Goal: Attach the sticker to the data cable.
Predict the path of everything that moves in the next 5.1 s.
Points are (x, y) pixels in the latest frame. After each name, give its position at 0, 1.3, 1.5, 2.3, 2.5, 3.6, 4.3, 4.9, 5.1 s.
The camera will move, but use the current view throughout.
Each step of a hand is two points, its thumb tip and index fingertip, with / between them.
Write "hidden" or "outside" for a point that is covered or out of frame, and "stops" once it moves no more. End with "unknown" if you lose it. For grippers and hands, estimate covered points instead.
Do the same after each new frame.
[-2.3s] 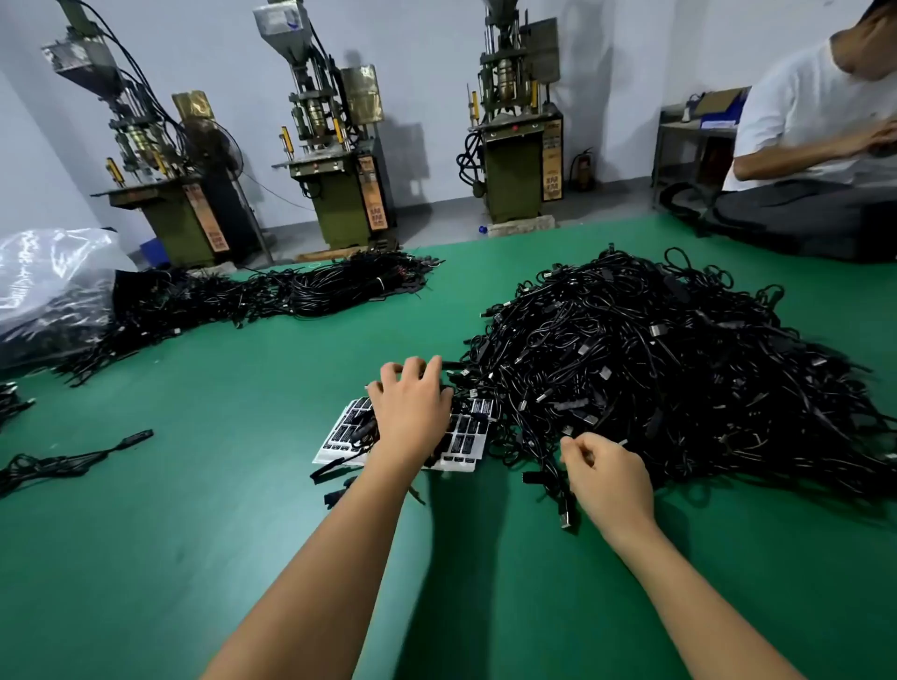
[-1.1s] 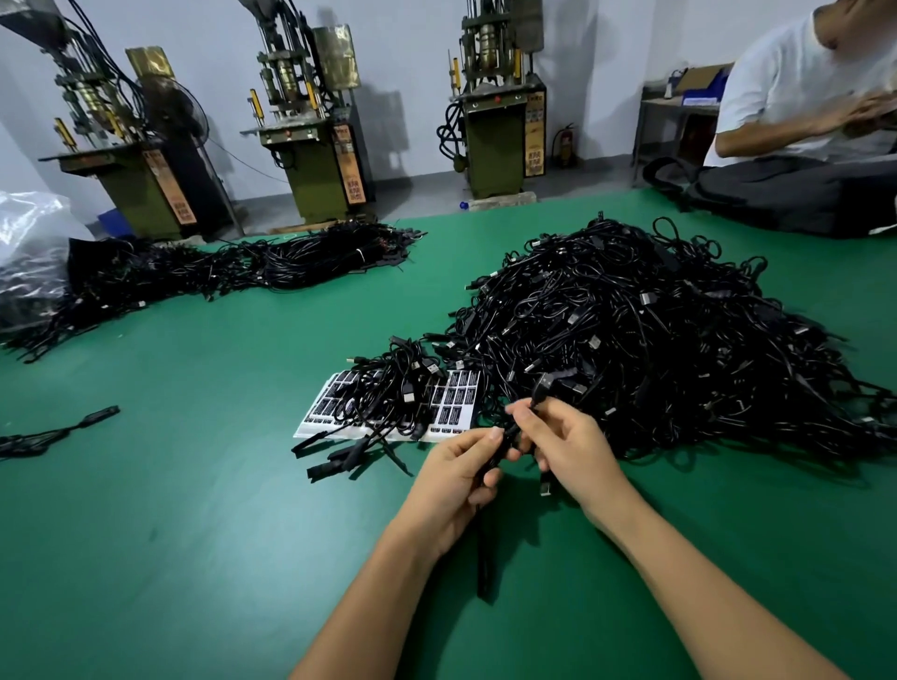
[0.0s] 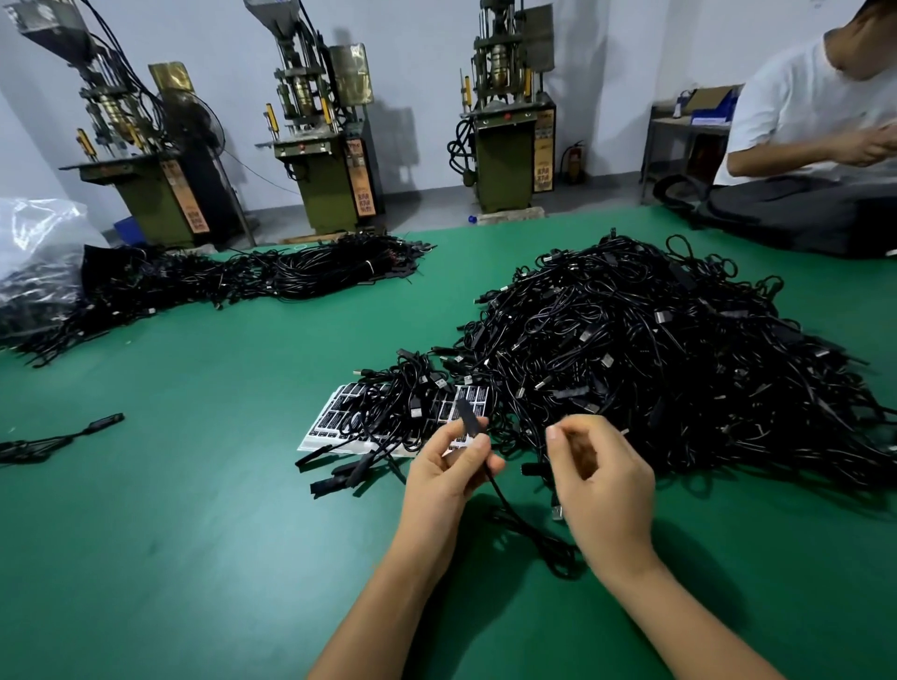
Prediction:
black bundled USB data cable: (521, 524) (433, 544) (423, 548) (431, 553) (435, 552) (432, 546) (435, 537) (476, 554) (473, 558)
small black label sticker: hidden hidden hidden hidden hidden (458, 439) (485, 405) (516, 442) (517, 445)
left hand: (490, 442)/(497, 431) (440, 435)/(446, 454) (425, 438)/(441, 444) (417, 439)/(422, 429) (424, 439)/(429, 426) (426, 443)/(432, 431) (419, 433)/(423, 421) (502, 455)/(512, 446) (500, 459)/(512, 450)
right hand: (552, 430)/(551, 436) (558, 418)/(546, 422) (551, 417)/(539, 417) (461, 424)/(462, 414) (455, 427)/(459, 422) (465, 420)/(459, 422) (481, 408)/(488, 400) (522, 442)/(539, 427) (521, 443)/(538, 429)

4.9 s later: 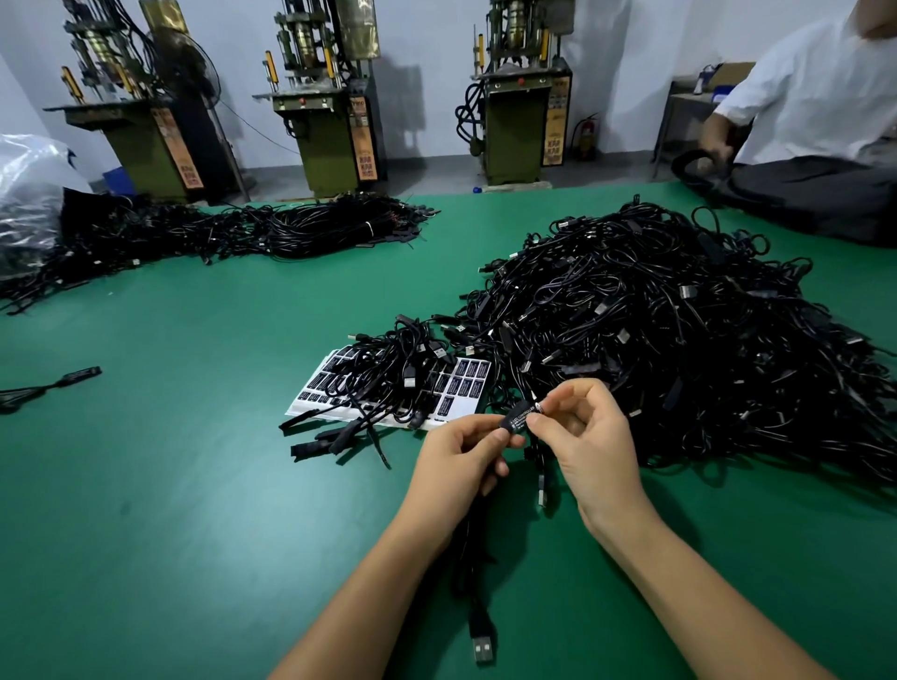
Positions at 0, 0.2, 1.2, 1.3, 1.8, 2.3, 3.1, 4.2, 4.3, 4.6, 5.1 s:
black bundled USB data cable: (471, 533) (467, 537) (460, 536) (458, 536) (450, 539) (449, 537) (449, 539) (455, 545) stops
left hand: (504, 431)/(515, 421) (502, 435)/(514, 426) (505, 439)/(521, 434) (505, 438)/(521, 434) (504, 434)/(519, 433) (498, 441)/(518, 434) (508, 433)/(520, 433) (505, 431)/(521, 441) stops

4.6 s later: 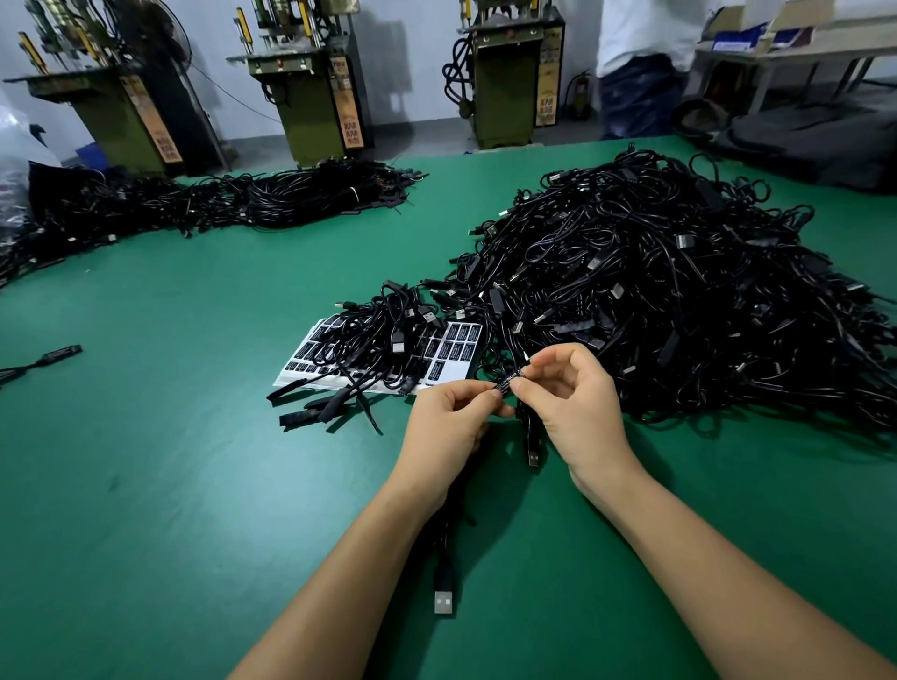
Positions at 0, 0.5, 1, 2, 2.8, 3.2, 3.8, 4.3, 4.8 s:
black bundled USB data cable: (448, 505) (451, 505) (454, 506) (451, 505) (443, 504) (442, 505) (445, 502) (476, 498) (321, 269)
left hand: (496, 390)/(512, 401) (497, 395)/(511, 406) (495, 400)/(506, 403) (496, 400)/(511, 404) (493, 381)/(498, 398) (496, 383)/(501, 409) (503, 387)/(501, 409) (492, 395)/(503, 399) (259, 231)/(262, 231)
right hand: (510, 382)/(531, 364) (511, 382)/(529, 364) (510, 384)/(528, 363) (536, 370)/(543, 356) (511, 380)/(509, 371) (506, 379)/(507, 378) (522, 374)/(510, 375) (549, 352)/(527, 357) (549, 343)/(525, 358)

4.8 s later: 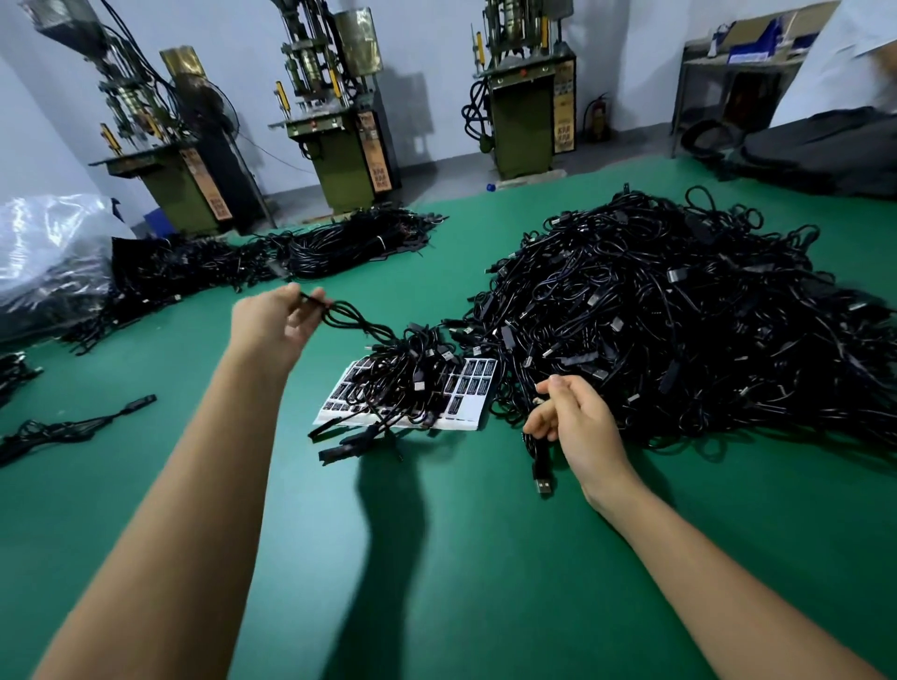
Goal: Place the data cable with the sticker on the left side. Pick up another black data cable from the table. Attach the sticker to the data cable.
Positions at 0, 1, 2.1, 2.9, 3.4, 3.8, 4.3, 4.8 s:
black bundled USB data cable: hidden hidden (499, 437) (518, 464) (483, 470) (488, 474) stops
left hand: (298, 292)/(300, 293) (489, 355)/(475, 365) (489, 404)/(494, 414) (451, 395)/(465, 413) (445, 401)/(447, 399) (442, 405)/(452, 419) (441, 407)/(444, 422) (441, 409)/(443, 424)
right hand: (553, 377)/(533, 391) (575, 378)/(558, 395) (497, 433)/(498, 415) (524, 411)/(521, 417) (487, 357)/(482, 357) (494, 375)/(483, 377) (496, 373)/(490, 372) (487, 381)/(490, 379)

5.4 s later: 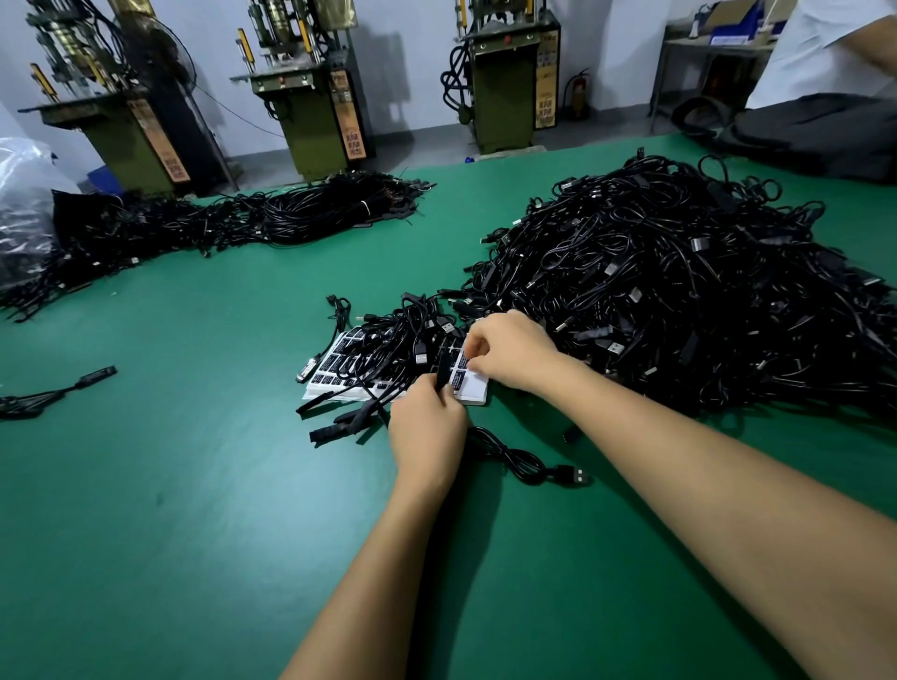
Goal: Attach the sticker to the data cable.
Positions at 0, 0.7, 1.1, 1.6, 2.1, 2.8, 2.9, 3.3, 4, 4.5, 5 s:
black bundled USB data cable: (496, 450) (493, 448) (491, 449) (492, 449) (513, 471) (508, 499) (507, 500) (500, 498) stops
small black label sticker: hidden (455, 380) (455, 380) (453, 361) (549, 359) (547, 387) (546, 387) stops
left hand: (443, 382)/(447, 391) (441, 386)/(449, 403) (441, 385)/(449, 402) (443, 381)/(450, 393) (484, 376)/(505, 383) (523, 396)/(538, 417) (522, 396)/(537, 420) (519, 395)/(536, 411) (521, 396)/(540, 408) (520, 395)/(536, 412) (535, 395)/(544, 414)
right hand: (474, 359)/(465, 358) (471, 362)/(466, 367) (469, 366)/(463, 373) (463, 359)/(456, 352) (559, 358)/(565, 345) (555, 380)/(574, 366) (557, 378)/(573, 366) (567, 377)/(573, 366) (550, 380)/(570, 367) stops

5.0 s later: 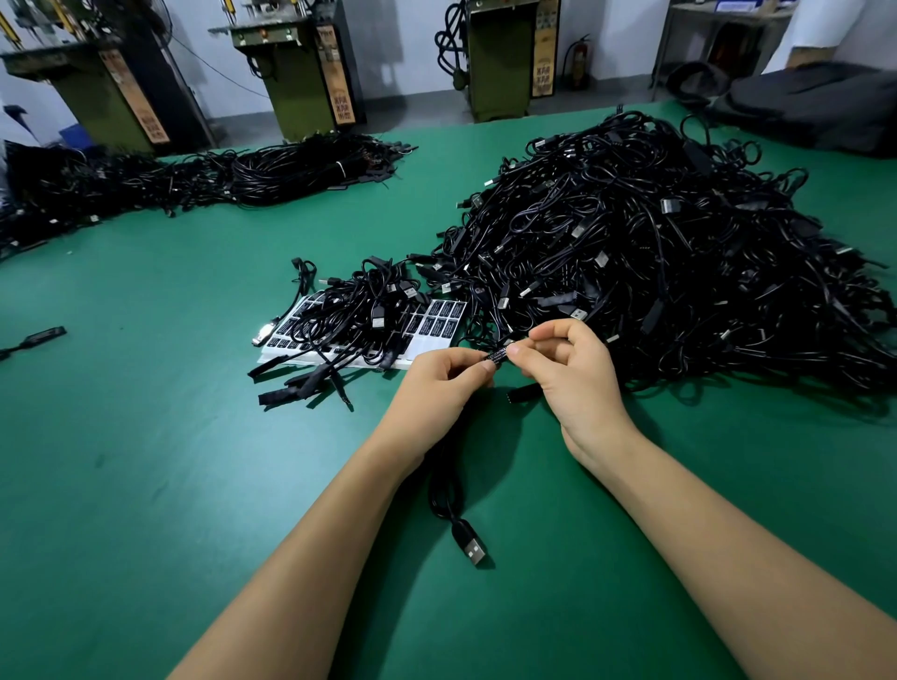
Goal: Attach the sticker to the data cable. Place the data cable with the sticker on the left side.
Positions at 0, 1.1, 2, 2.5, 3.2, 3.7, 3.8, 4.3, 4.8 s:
black bundled USB data cable: (444, 464) (449, 467) (439, 465) (432, 465) (435, 468) (433, 468) (434, 469) (440, 459) (271, 208)
small black label sticker: (498, 356) (496, 352) (497, 353) (496, 357) (501, 362) (502, 360) (502, 357) (463, 327) hidden
left hand: (491, 361)/(500, 380) (485, 358)/(494, 377) (486, 355)/(488, 386) (486, 351)/(475, 386) (484, 362)/(488, 386) (479, 358)/(494, 372) (483, 360)/(496, 371) (449, 339)/(461, 336) (180, 210)/(191, 194)
right hand: (508, 347)/(530, 334) (508, 359)/(525, 338) (490, 353)/(496, 337) (511, 348)/(497, 343) (511, 345)/(505, 345) (526, 339)/(511, 341) (519, 338)/(510, 342) (532, 332)/(516, 340) (520, 336)/(512, 344)

